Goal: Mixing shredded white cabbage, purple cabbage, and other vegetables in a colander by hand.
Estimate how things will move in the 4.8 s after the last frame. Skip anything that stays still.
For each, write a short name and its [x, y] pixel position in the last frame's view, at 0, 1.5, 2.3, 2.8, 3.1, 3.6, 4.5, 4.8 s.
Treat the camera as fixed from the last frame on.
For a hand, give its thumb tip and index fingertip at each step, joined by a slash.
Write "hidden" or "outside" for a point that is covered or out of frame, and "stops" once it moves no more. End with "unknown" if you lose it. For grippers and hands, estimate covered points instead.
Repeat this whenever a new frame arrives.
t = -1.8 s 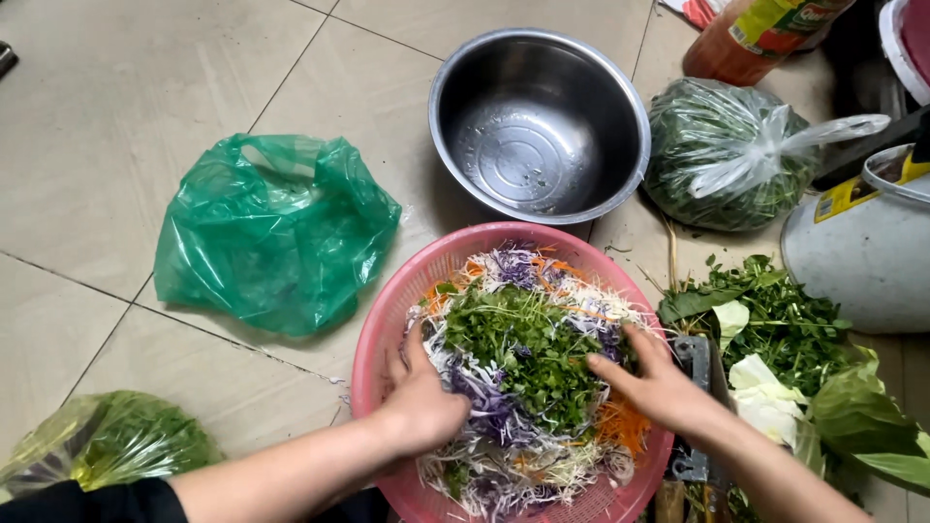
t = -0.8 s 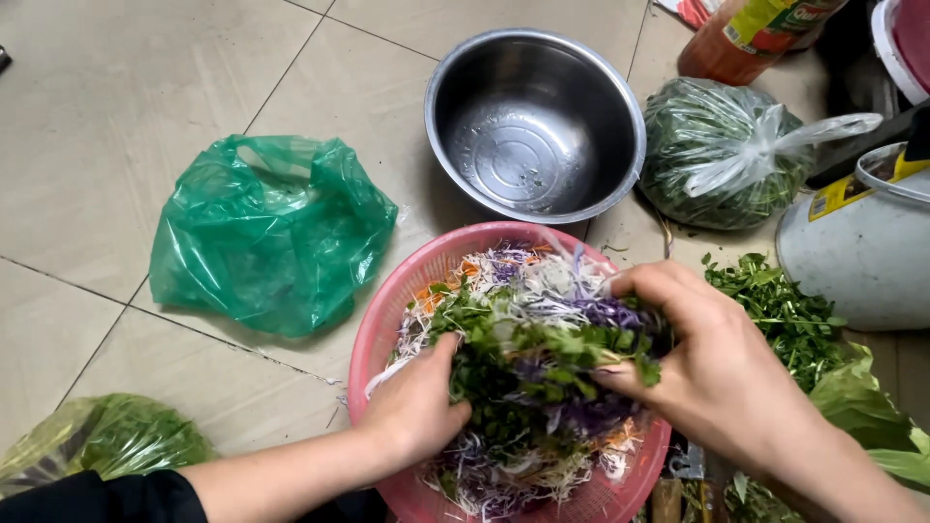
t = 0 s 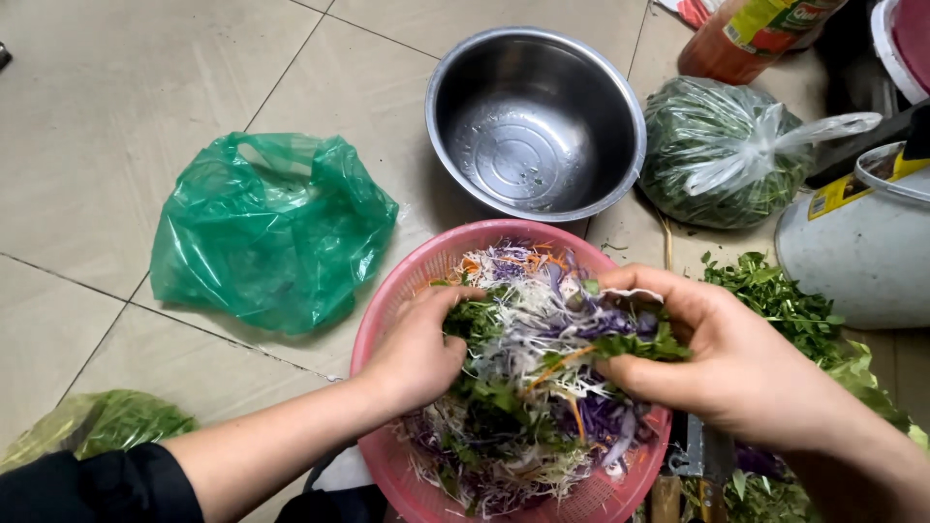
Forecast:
shredded cabbage and vegetable mix: [530, 366] [582, 394] [532, 400] [585, 402] [570, 414] [533, 403] [599, 422] [532, 400]
left hand: [442, 348]/[479, 296] [532, 329]/[550, 298] [483, 448]/[505, 337] [530, 411]/[539, 345] [500, 414]/[513, 344] [474, 460]/[478, 371] [567, 422]/[572, 348] [469, 491]/[452, 348]
right hand: [610, 375]/[581, 303] [633, 351]/[610, 324] [568, 449]/[575, 359] [636, 425]/[632, 387] [624, 438]/[609, 367] [596, 468]/[590, 397] [632, 445]/[629, 346] [564, 508]/[614, 376]

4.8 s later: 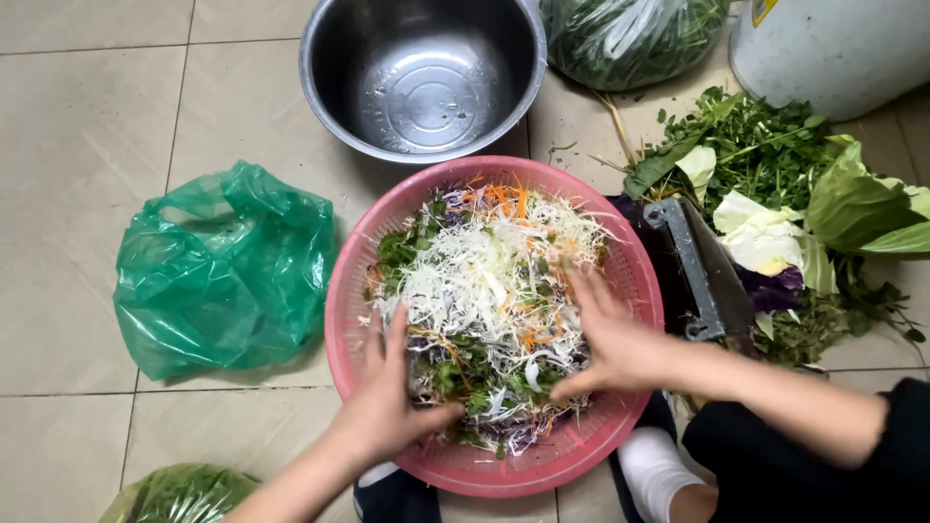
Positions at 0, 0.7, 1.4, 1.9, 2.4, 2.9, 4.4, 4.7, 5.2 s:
left hand: [463, 415]/[397, 298] [469, 376]/[440, 272] [443, 317]/[439, 256] [446, 412]/[378, 305] [450, 410]/[443, 345] [441, 379]/[416, 319] [444, 351]/[446, 275] [433, 356]/[436, 266] [488, 413]/[470, 340]
right hand: [552, 395]/[564, 257] [580, 346]/[527, 289] [562, 288]/[514, 232] [552, 379]/[575, 244] [571, 367]/[544, 331] [562, 333]/[562, 308] [508, 289]/[476, 266] [527, 308]/[499, 287] [544, 387]/[511, 334]

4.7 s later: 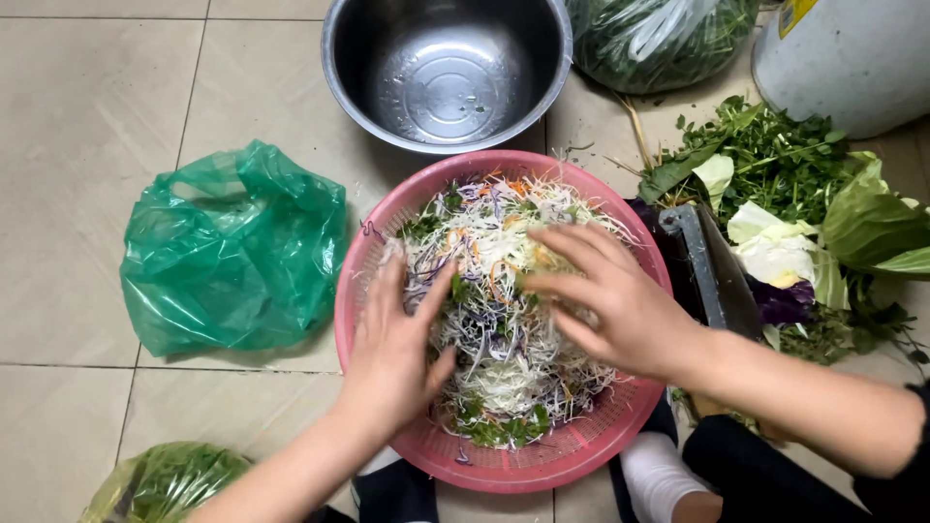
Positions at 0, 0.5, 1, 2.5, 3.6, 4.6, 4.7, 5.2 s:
shredded cabbage and vegetable mix: [498, 308] [502, 298] [503, 295] [515, 299] [508, 298] [514, 305] stops
left hand: [447, 351]/[458, 260] [493, 412]/[480, 337] [470, 402]/[493, 346] [445, 296]/[468, 225] [488, 386]/[486, 320] [459, 325]/[450, 251] [460, 337]/[463, 266] [448, 309]/[438, 243]
right hand: [550, 309]/[523, 286] [550, 389]/[520, 333] [588, 370]/[538, 337] [596, 276]/[540, 230] [572, 350]/[534, 320] [556, 288]/[531, 232] [558, 307]/[532, 267] [524, 286]/[507, 225]

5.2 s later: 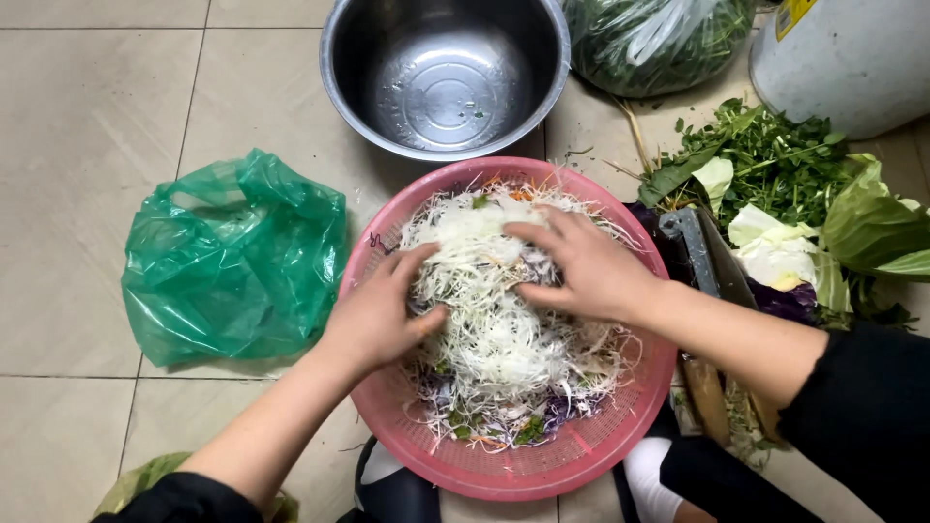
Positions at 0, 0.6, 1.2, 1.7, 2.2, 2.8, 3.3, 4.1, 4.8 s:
left hand: [444, 314]/[433, 247] [453, 332]/[473, 291] [462, 386]/[472, 326] [441, 333]/[454, 303] [461, 325]/[455, 262] [440, 371]/[444, 277] [436, 310]/[464, 266] [433, 325]/[400, 235] [453, 333]/[444, 252]
right hand: [520, 290]/[503, 229] [507, 343]/[482, 313] [556, 364]/[535, 320] [549, 317]/[505, 301] [553, 309]/[538, 222] [564, 321]/[541, 274] [548, 316]/[494, 284] [562, 311]/[531, 271] [581, 292]/[513, 242]

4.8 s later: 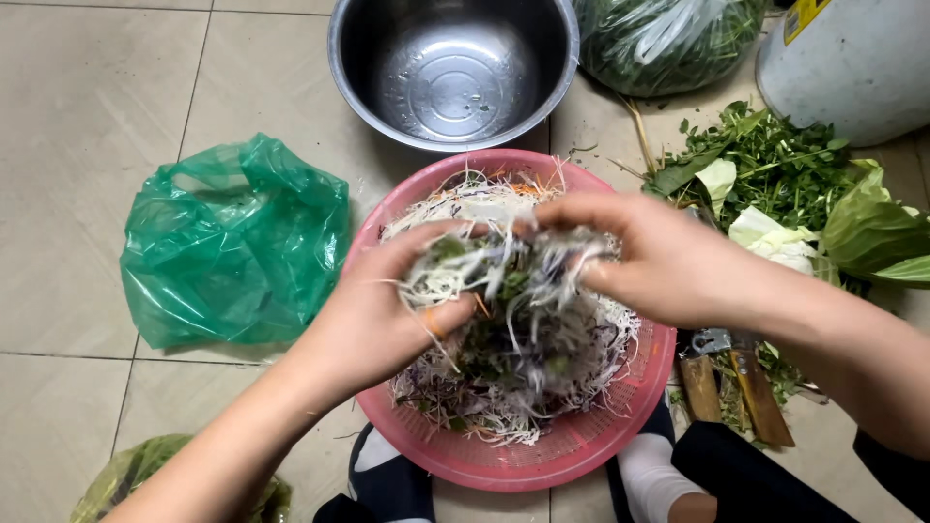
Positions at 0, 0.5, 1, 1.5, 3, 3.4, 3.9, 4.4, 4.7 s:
left hand: [462, 313]/[454, 233] [471, 406]/[401, 297] [480, 390]/[453, 309] [470, 344]/[443, 283] [457, 355]/[374, 334] [447, 365]/[413, 342] [484, 385]/[452, 366] [484, 375]/[447, 304] [460, 373]/[440, 287]
right hand: [590, 277]/[523, 226] [574, 389]/[591, 265] [593, 364]/[573, 312] [600, 331]/[571, 267] [550, 330]/[603, 265] [546, 337]/[602, 292] [540, 403]/[553, 352] [581, 368]/[573, 296] [581, 327]/[563, 287]

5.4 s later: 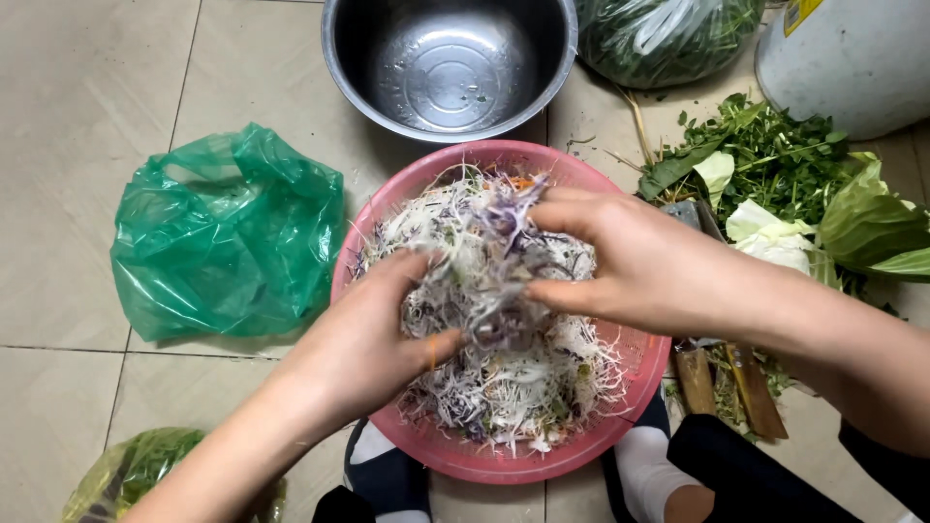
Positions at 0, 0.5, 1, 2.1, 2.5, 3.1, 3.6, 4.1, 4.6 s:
shredded cabbage and vegetable mix: [491, 302] [490, 308] [490, 307] [500, 315] [504, 312] [508, 308] [497, 314] [495, 318] [507, 325]
left hand: [451, 346]/[431, 259] [455, 364]/[392, 341] [499, 396]/[447, 355] [511, 338]/[439, 260] [474, 371]/[449, 274] [435, 331]/[429, 262] [425, 370]/[425, 319] [459, 386]/[452, 312] [437, 324]/[446, 276]
right hand: [539, 294]/[521, 256] [560, 328]/[604, 277] [544, 338]/[546, 328] [575, 258]/[549, 273] [563, 285]/[572, 299] [515, 288]/[506, 265] [527, 381]/[501, 354] [552, 370]/[532, 346] [538, 296]/[505, 243]

